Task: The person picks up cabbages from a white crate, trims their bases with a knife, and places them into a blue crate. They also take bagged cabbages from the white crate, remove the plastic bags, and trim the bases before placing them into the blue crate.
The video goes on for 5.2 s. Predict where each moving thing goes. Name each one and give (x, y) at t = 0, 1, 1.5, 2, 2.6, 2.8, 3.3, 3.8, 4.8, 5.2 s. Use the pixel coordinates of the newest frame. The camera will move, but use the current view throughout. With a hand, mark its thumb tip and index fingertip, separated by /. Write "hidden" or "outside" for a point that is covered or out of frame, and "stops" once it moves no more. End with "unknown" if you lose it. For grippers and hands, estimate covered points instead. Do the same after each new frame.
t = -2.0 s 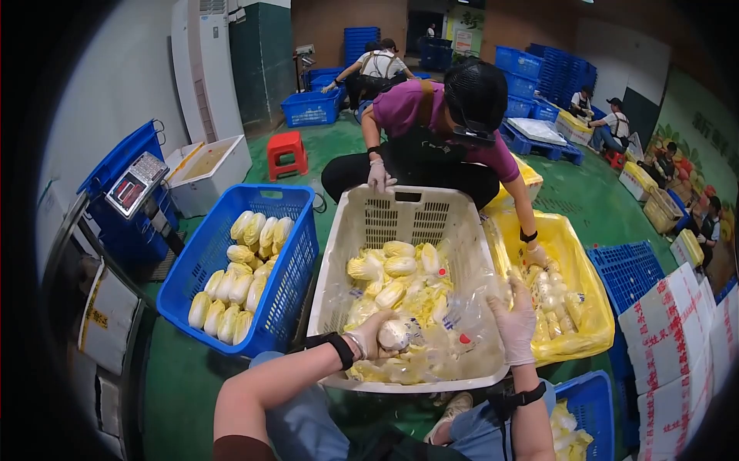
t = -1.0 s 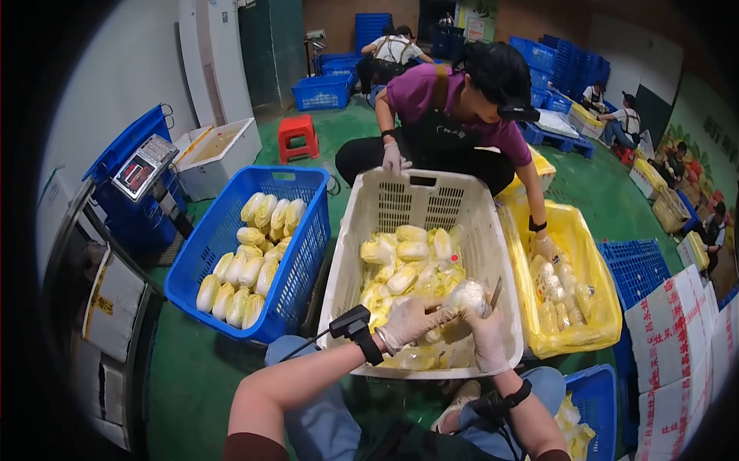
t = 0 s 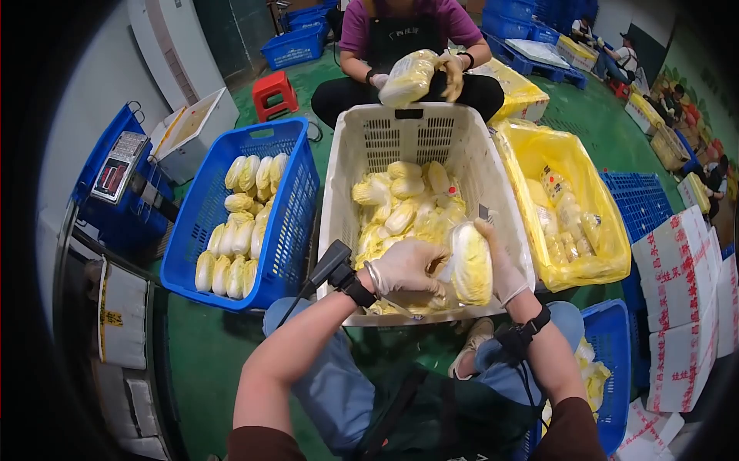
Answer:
small knife: (484, 216) (473, 243) (489, 236) (465, 254) (472, 242) (470, 253) (469, 256) (493, 220) (507, 222) (544, 217)
baby napa cabbage: (470, 264) (426, 215) (446, 239) (443, 244) (440, 242) (445, 249) (443, 254) (453, 265) (458, 245) (417, 199)
left hand: (443, 290)/(442, 264) (438, 253)/(434, 210) (440, 275)/(442, 221) (438, 276)/(435, 228) (440, 280)/(442, 230) (442, 285)/(445, 232) (438, 291)/(439, 237) (439, 285)/(449, 240) (458, 277)/(447, 233) (403, 205)/(427, 200)
right hand: (478, 222)/(455, 232) (466, 248)/(465, 246) (490, 244)/(500, 197) (469, 251)/(482, 203) (484, 245)/(495, 201) (477, 251)/(489, 205) (476, 249)/(488, 203) (482, 232)/(493, 205) (490, 231)/(489, 227) (528, 222)/(523, 224)

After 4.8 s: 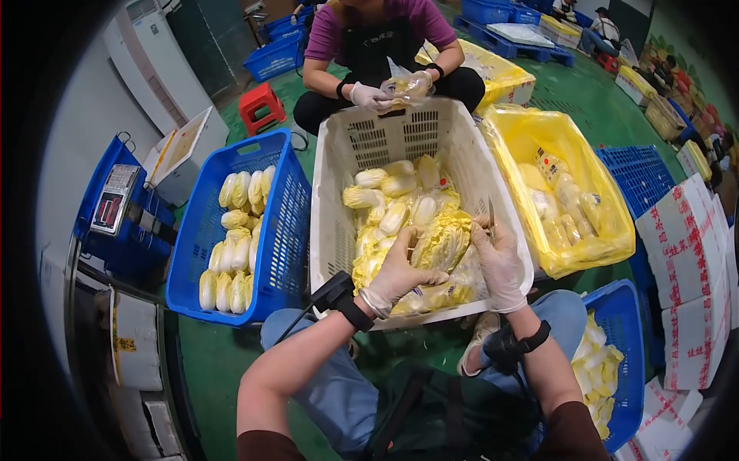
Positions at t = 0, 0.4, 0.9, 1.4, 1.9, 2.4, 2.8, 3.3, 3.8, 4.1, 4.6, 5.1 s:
small knife: (491, 214) (533, 204) (595, 184) (509, 204) (544, 203) (574, 202) (522, 192) (489, 185) (498, 189) (501, 186) (498, 190) (527, 188)
baby napa cabbage: (441, 243) (392, 201) (401, 213) (422, 228) (370, 206) (254, 193) (217, 229) (242, 220) (257, 213) hidden hidden hidden
baby napa cabbage: hidden hidden hidden hidden hidden hidden hidden hidden hidden (354, 227) (354, 227) (391, 205)
cabbage leaf: hidden (487, 228) (646, 382) hidden hidden hidden hidden hidden hidden hidden hidden hidden
cabbage leaf: hidden hidden hidden (468, 232) (689, 358) hidden hidden hidden hidden hidden hidden hidden
left hand: (445, 277)/(430, 231) (376, 209)/(405, 200) (383, 214)/(415, 207) (416, 232)/(427, 219) (344, 194)/(392, 195) (243, 194)/(262, 173) (204, 220)/(211, 222) (236, 210)/(234, 216) (261, 209)/(249, 208) (252, 191)/(248, 186) (390, 226)/(389, 227) (394, 236)/(391, 216)
right hand: (473, 226)/(472, 221) (517, 211)/(511, 213) (602, 199)/(582, 175) (485, 215)/(482, 218) (659, 239)/(664, 219) (559, 199)/(544, 188) (506, 201)/(504, 202) (478, 190)/(476, 198) (487, 197)/(483, 195) (490, 194)/(484, 193) (487, 203)/(475, 209) (516, 198)/(500, 197)

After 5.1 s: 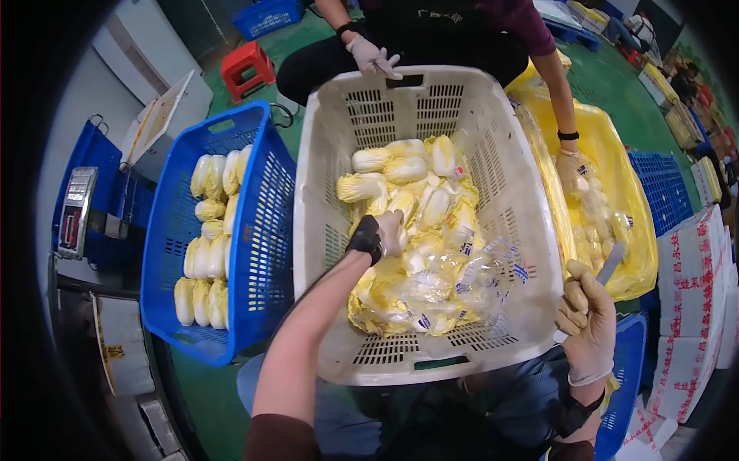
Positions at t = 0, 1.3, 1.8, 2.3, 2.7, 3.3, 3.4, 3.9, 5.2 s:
small knife: (608, 266) (556, 316) (580, 311) (622, 341) (612, 329) (596, 311) (600, 310) (611, 314) hidden
baby napa cabbage: (400, 209) (489, 351) (496, 347) (385, 263) (439, 297) (506, 375) (501, 365) (440, 325) (158, 246)
left hand: (401, 249)/(399, 222) (470, 360)/(457, 311) (471, 351)/(479, 317) (337, 266)/(405, 254) (386, 304)/(429, 267) (472, 379)/(491, 325) (466, 358)/(491, 323) (420, 321)/(465, 295) (157, 240)/(150, 236)
right hand: (591, 275)/(570, 266) (530, 334)/(521, 308) (543, 314)/(541, 305) (594, 355)/(583, 343) unknown

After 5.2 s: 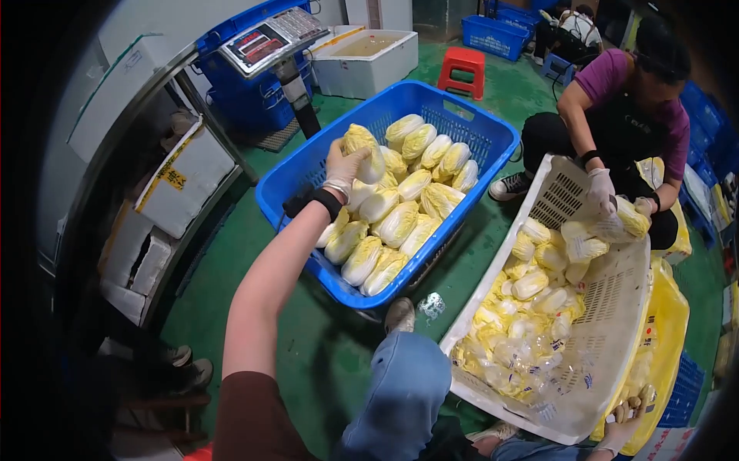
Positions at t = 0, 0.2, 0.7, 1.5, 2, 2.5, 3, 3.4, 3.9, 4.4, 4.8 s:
baby napa cabbage: (364, 153) (378, 142) (388, 175) stops
baby napa cabbage: hidden hidden hidden (563, 300) (577, 300) (602, 381) (589, 365) (587, 378) (581, 390) (566, 418) (584, 394)
clear printed plastic bag: hidden hidden hidden (560, 306) (575, 308) (594, 396) (577, 384) (577, 395) (567, 407) (550, 431) (585, 407)
left hand: (369, 149)/(357, 137) (382, 152)/(377, 132) (406, 170)/(400, 160) (558, 307)/(552, 295) (582, 308)/(575, 308) (584, 420)/(612, 373) (575, 403)/(590, 359) (574, 400)/(596, 370) (559, 421)/(585, 383) (552, 428)/(584, 405) (565, 420)/(592, 378)
right hand: (645, 398)/(648, 386) (642, 389)/(643, 379) (641, 388)/(639, 383) (642, 440)/(646, 440) (645, 432)/(645, 434) (627, 440)/(645, 412) (610, 414)/(627, 393) (607, 410)/(619, 392) (615, 413)/(630, 388) (597, 398)/(592, 393) (609, 409)/(597, 399)

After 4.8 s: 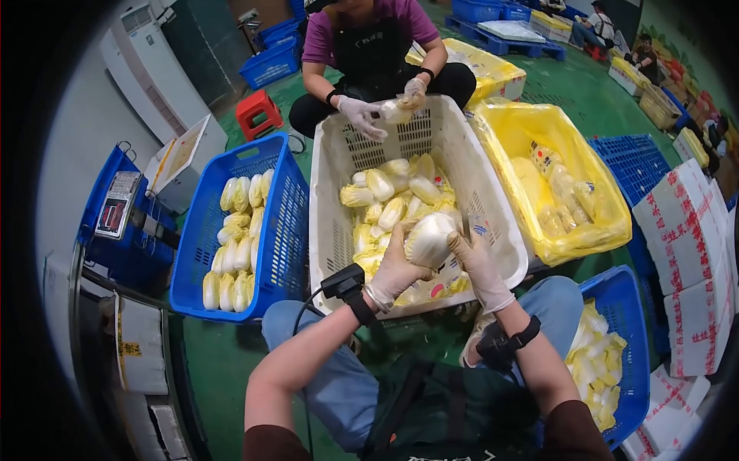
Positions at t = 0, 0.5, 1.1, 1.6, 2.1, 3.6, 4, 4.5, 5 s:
small knife: (465, 226) (495, 221) (558, 193) (497, 209) (550, 202) (561, 221) hidden hidden hidden
baby napa cabbage: (431, 240) (441, 250) (372, 190) (441, 233) (366, 195) (388, 227) (388, 212) (199, 216) (240, 292)
clear printed plastic bag: (448, 248) (464, 247) (497, 214) hidden hidden hidden hidden hidden hidden
cabbage leaf: hidden hidden hidden hidden hidden (488, 209) (650, 287) hidden hidden
left hand: (435, 271)/(421, 224) (447, 273)/(435, 225) (345, 196)/(368, 192) (438, 257)/(431, 227) (348, 194)/(384, 188) (363, 210)/(403, 211) (365, 198)/(402, 193) (207, 203)/(225, 194) (248, 284)/(242, 280)
right hand: (454, 229)/(448, 233) (472, 220)/(468, 220) (529, 197)/(537, 186) (466, 219)/(471, 209) (519, 200)/(520, 205) (533, 210)/(528, 213) (645, 246)/(649, 242) (615, 220)/(613, 205) (570, 209)/(571, 198)

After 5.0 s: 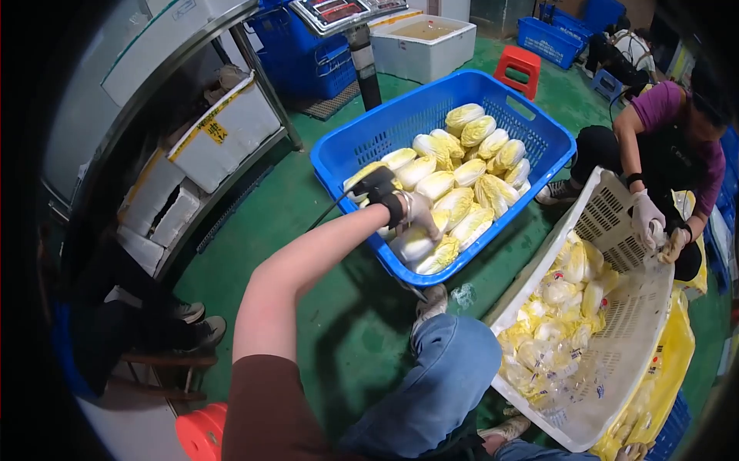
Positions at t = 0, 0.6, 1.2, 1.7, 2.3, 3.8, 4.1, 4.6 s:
small knife: hidden hidden hidden hidden (650, 426) (643, 416) (645, 404) (648, 413)
baby napa cabbage: (418, 240) (440, 249) hidden hidden hidden hidden hidden hidden
baby napa cabbage: hidden hidden hidden (559, 307) (633, 379) (609, 401) (611, 378) (624, 352)
left hand: (432, 238)/(421, 218) (490, 219)/(485, 196) (592, 307)/(592, 304) (564, 314)/(557, 298) (640, 370)/(636, 366) (625, 379)/(615, 385) (617, 388)/(616, 369) (634, 350)/(631, 344)
right hand: (644, 449)/(650, 442) (636, 453)/(641, 444) (638, 459)/(642, 455) (639, 452)/(643, 447) (644, 424)/(641, 411) (637, 408)/(638, 407) (640, 401)/(639, 395) (646, 406)/(639, 403)

